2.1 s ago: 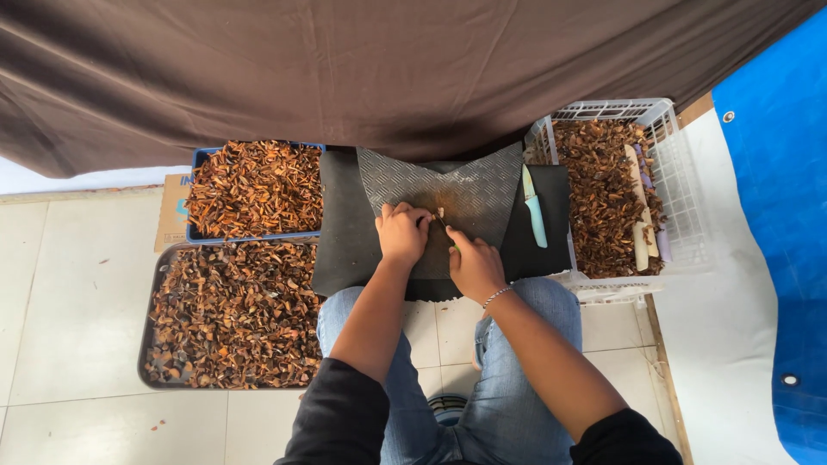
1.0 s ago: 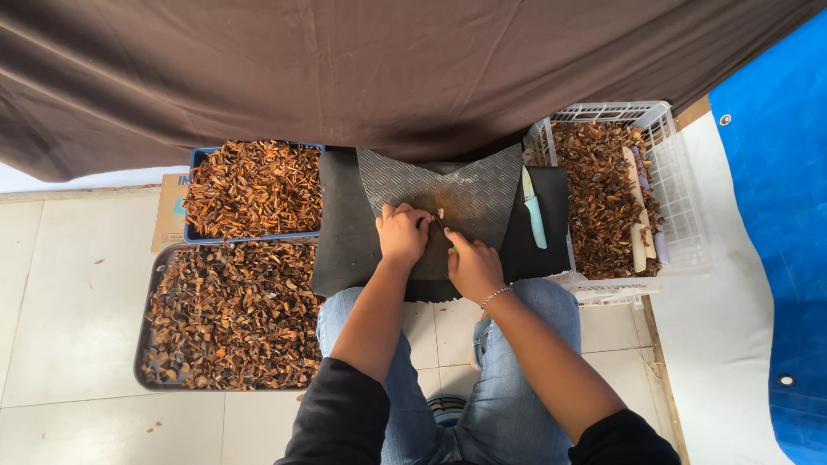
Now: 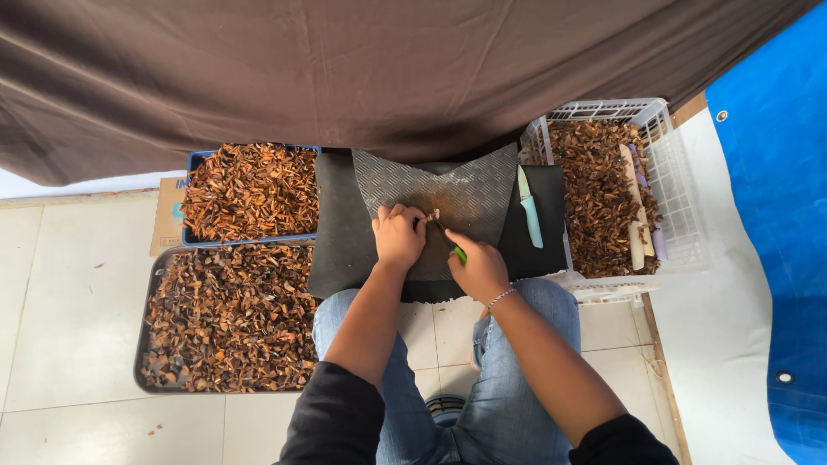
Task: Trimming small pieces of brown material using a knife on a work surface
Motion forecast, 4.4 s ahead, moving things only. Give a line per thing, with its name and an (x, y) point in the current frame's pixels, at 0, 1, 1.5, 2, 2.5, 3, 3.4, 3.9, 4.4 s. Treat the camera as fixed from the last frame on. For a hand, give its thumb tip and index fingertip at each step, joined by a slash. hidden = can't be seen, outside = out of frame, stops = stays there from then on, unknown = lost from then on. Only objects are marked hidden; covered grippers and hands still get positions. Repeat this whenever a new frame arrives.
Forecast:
left hand: (424, 224)/(422, 222) (426, 223)/(423, 209) (432, 224)/(429, 219) (427, 218)/(422, 217) (315, 182)/(321, 183) (258, 163)/(257, 168) (251, 185)/(261, 196) (305, 286)/(290, 272) (289, 291)/(279, 278)
right hand: (455, 255)/(446, 231) (459, 243)/(453, 219) (457, 245)/(460, 216) (456, 245)/(459, 218) (455, 244)/(459, 217) (453, 240)/(454, 216) stops

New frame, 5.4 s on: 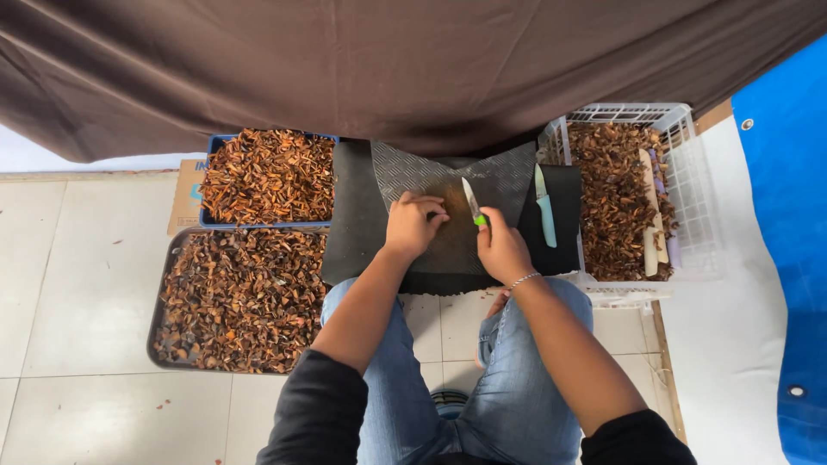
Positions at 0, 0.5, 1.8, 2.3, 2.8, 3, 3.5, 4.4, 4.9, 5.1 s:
green-handled paring knife: (477, 213) (474, 219) (474, 219) (474, 222) (461, 219) (461, 222) (470, 224) (471, 221) (468, 218) (466, 216)
small brown dried piece: (380, 236) (433, 212) (431, 209) (431, 209) (434, 205) (442, 211) (445, 207) (458, 206) stops
left hand: (444, 218)/(443, 214) (436, 214)/(433, 210) (289, 175)/(282, 177) (313, 186)/(307, 170) (430, 225)/(429, 216) (438, 223)/(437, 219) (445, 217)/(440, 206) (454, 215)/(452, 205) stops
right hand: (484, 230)/(481, 214) (481, 235)/(476, 217) (479, 232)/(476, 217) (479, 235)/(477, 219) (471, 246)/(461, 224) (472, 246)/(462, 225) (478, 249)/(471, 223) (477, 252)/(473, 224) (476, 250)/(470, 222) (476, 245)/(468, 217)

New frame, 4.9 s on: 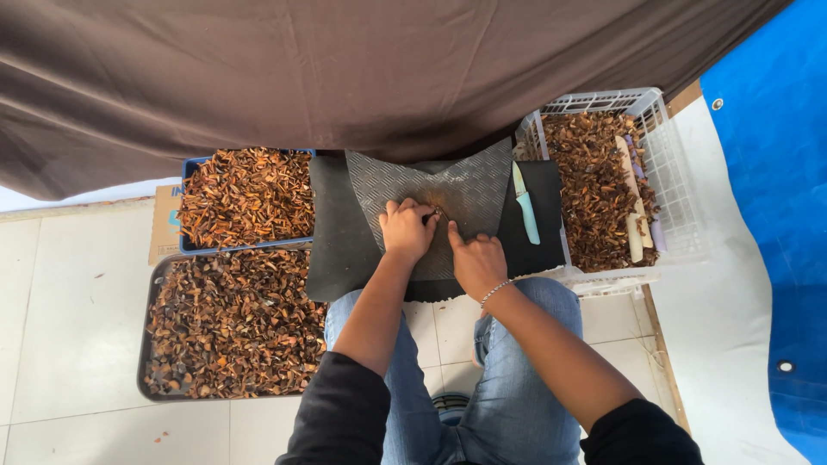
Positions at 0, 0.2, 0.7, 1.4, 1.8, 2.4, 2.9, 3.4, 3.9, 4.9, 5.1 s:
green-handled paring knife: (448, 222) (447, 220) (446, 222) (459, 226) (462, 233) (464, 229) (463, 232) (457, 226) (457, 227) (465, 231) (466, 227)
right hand: (460, 253)/(451, 226) (459, 248)/(449, 221) (461, 246)/(448, 220) (471, 246)/(462, 228) (465, 249)/(473, 246) (466, 244)/(474, 244) (464, 245)/(470, 243) (466, 248)/(471, 245) (463, 246)/(466, 244) (464, 241)/(475, 244) (464, 238)/(473, 226)

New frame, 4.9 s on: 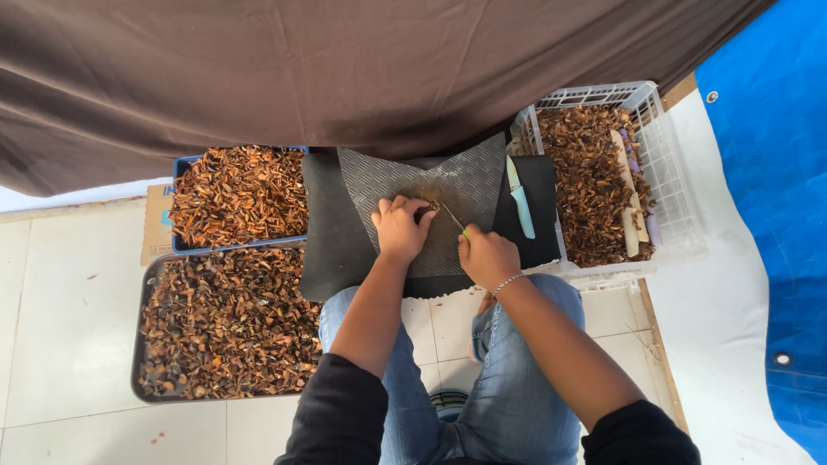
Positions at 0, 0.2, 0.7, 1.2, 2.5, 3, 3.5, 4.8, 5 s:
green-handled paring knife: (460, 229) (461, 224) (460, 224) (464, 210) (462, 213) stops
left hand: (431, 215)/(426, 208) (428, 214)/(426, 210) (429, 214)/(423, 203) (431, 217)/(429, 211) (431, 217)/(429, 212) (431, 212)/(427, 211) (432, 215)/(426, 211) (390, 195)/(388, 194) (320, 184)/(321, 184)
right hand: (458, 239)/(471, 241) (459, 235)/(468, 223) (462, 235)/(468, 220) (467, 229)/(476, 224) (462, 235)/(473, 228) (463, 235)/(473, 227) (462, 236)/(472, 227) (459, 230)/(469, 220) (459, 224)/(470, 217)

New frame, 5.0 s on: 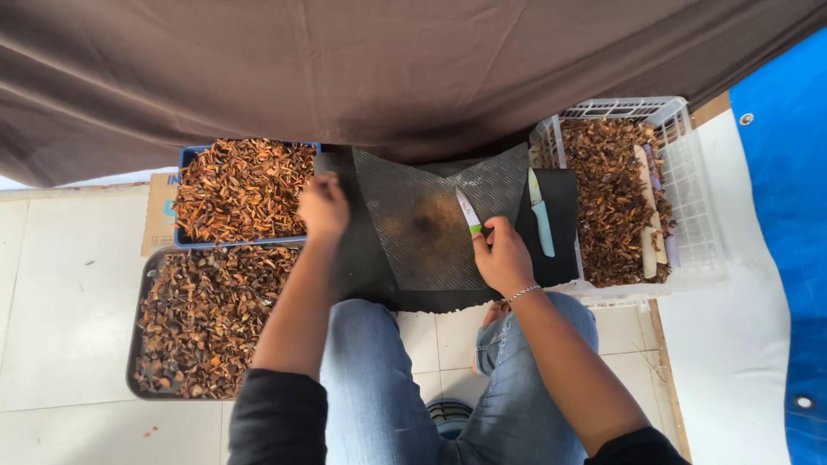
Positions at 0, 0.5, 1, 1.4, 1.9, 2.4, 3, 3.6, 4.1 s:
left hand: (332, 183)/(333, 183) (264, 165)/(261, 165) (263, 193)/(269, 212) (306, 289)/(302, 266) (312, 285)/(312, 262) (307, 284)/(313, 271) (302, 291)/(306, 280) (283, 299)/(281, 290) (294, 246)/(288, 245)

